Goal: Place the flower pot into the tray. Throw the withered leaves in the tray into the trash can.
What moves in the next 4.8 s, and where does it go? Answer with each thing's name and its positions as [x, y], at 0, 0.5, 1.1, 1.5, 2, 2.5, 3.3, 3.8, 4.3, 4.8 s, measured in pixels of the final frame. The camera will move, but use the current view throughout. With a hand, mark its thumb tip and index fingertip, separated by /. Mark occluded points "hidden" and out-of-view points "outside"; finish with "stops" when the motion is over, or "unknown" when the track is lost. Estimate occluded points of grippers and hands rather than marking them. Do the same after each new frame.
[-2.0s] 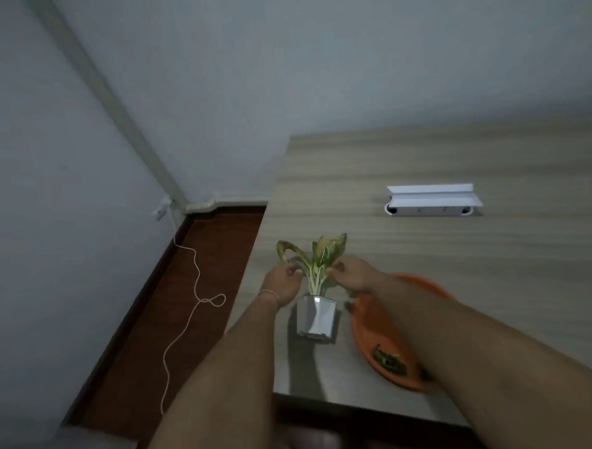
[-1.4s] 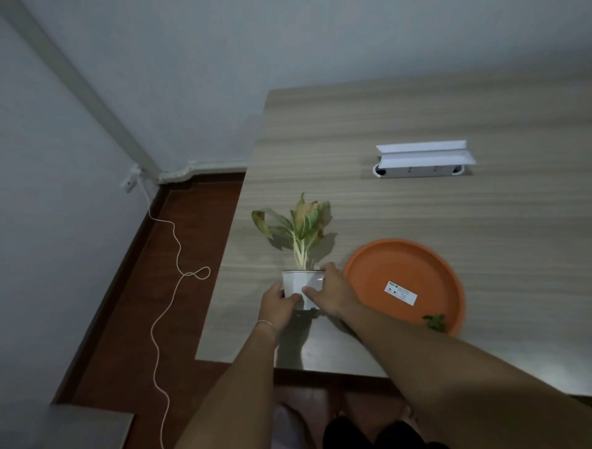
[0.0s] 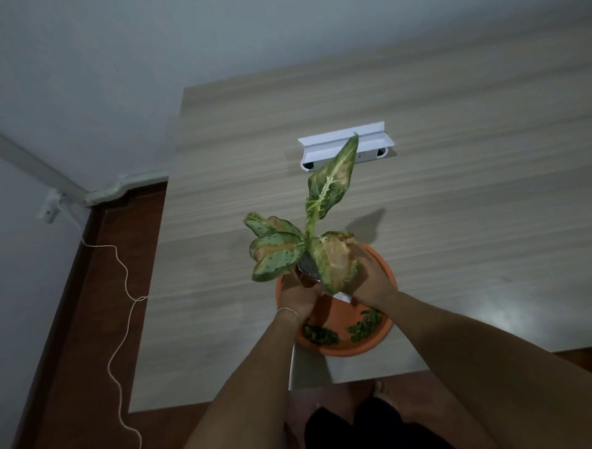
bunch of withered leaves: [320, 334] [320, 334] [317, 327] [317, 330] [321, 320] [319, 301] [177, 387] outside outside hidden
left hand: [326, 288]/[309, 265] [319, 325]/[314, 307] [319, 332]/[311, 324] [317, 330]/[313, 324] [311, 314]/[312, 304] [313, 302]/[307, 304] [162, 413]/[159, 408] outside outside outside
right hand: [330, 277]/[341, 245] [329, 330]/[330, 308] [322, 330]/[325, 322] [322, 330]/[321, 327] [331, 319]/[323, 320] [331, 300]/[331, 293] [197, 378]/[196, 374] outside outside outside

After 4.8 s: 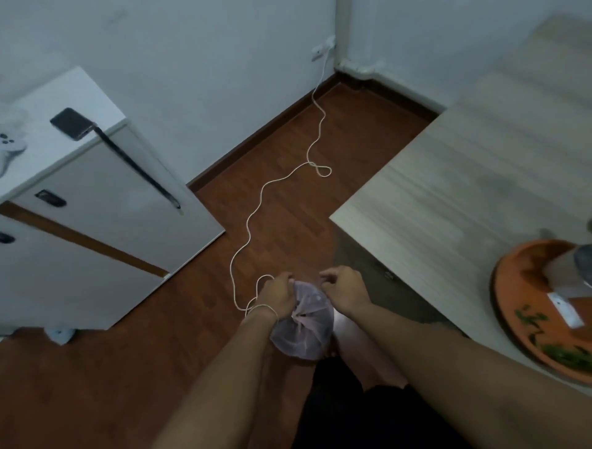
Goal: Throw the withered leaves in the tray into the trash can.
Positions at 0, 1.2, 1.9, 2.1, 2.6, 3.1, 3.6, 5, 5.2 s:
bunch of withered leaves: [564, 356] [564, 356] [544, 339] [539, 335] [527, 325] [525, 321] [519, 312] [400, 244] [370, 235]
left hand: [292, 279]/[290, 276] [545, 332]/[554, 304] [558, 349]/[550, 339] [558, 346]/[545, 341] [553, 315]/[554, 322] [549, 305]/[551, 311] [541, 296]/[539, 298] [357, 241]/[359, 242] [321, 239]/[325, 239]
right hand: [326, 284]/[321, 275] [568, 349]/[585, 334] [559, 350]/[560, 346] [572, 354]/[561, 352] [591, 340]/[579, 331] outside outside [427, 242]/[421, 240] [384, 231]/[379, 231]

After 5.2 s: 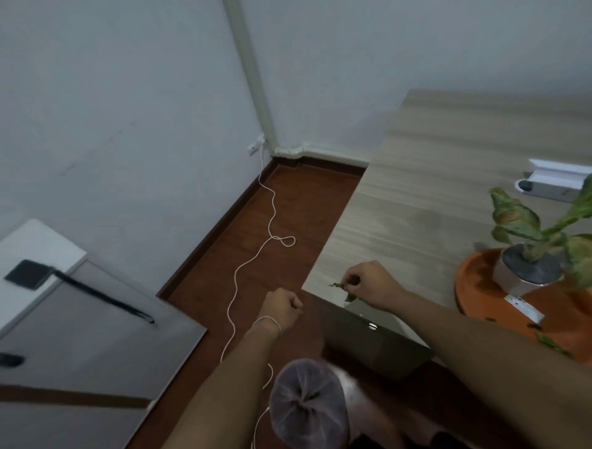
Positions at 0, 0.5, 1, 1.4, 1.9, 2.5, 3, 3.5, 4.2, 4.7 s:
bunch of withered leaves: [345, 291] [303, 330] [305, 401] stops
small bunch of withered leaves: [550, 343] [550, 343] [550, 343] [550, 343] [550, 343] [550, 343] [550, 343] [550, 343] [535, 338] [534, 336]
left hand: [298, 314]/[301, 313] [262, 353]/[264, 351] [262, 379]/[264, 375] [269, 378]/[271, 375] [299, 351]/[299, 352] [362, 326]/[362, 332] [430, 312]/[430, 315] [519, 323]/[506, 310] [534, 345]/[523, 338] [535, 343]/[529, 343]
right hand: [349, 289]/[345, 290] [284, 333]/[281, 334] [281, 368]/[281, 366] [300, 360]/[298, 353] [339, 329]/[337, 327] [404, 316]/[400, 311] [464, 317]/[463, 310] [551, 328]/[546, 314] [550, 347]/[536, 340] [548, 344]/[536, 344]

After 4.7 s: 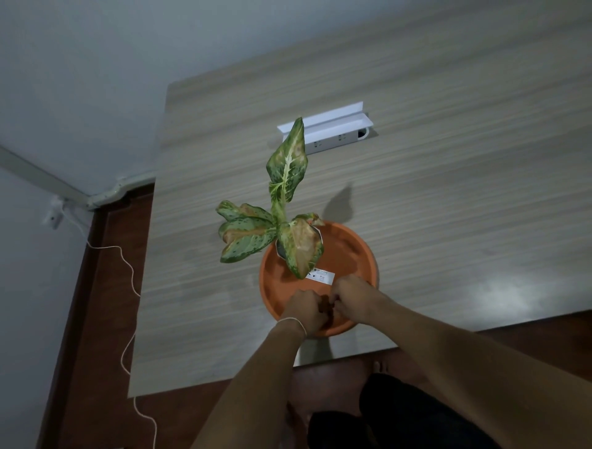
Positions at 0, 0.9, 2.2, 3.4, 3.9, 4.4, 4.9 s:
small bunch of withered leaves: [328, 304] [255, 329] outside hidden hidden hidden hidden
withered leaf scraps: hidden [333, 316] [333, 316] [333, 316] [333, 308] [335, 312] [328, 296]
left hand: [327, 314]/[326, 314] [242, 343]/[244, 346] outside [278, 331]/[277, 326] [319, 318]/[314, 306] [321, 315]/[318, 318] [306, 310]/[304, 311]
right hand: [339, 304]/[334, 307] [267, 318]/[260, 318] outside [327, 302]/[326, 298] [343, 310]/[335, 299] [338, 307]/[338, 306] [334, 294]/[334, 297]

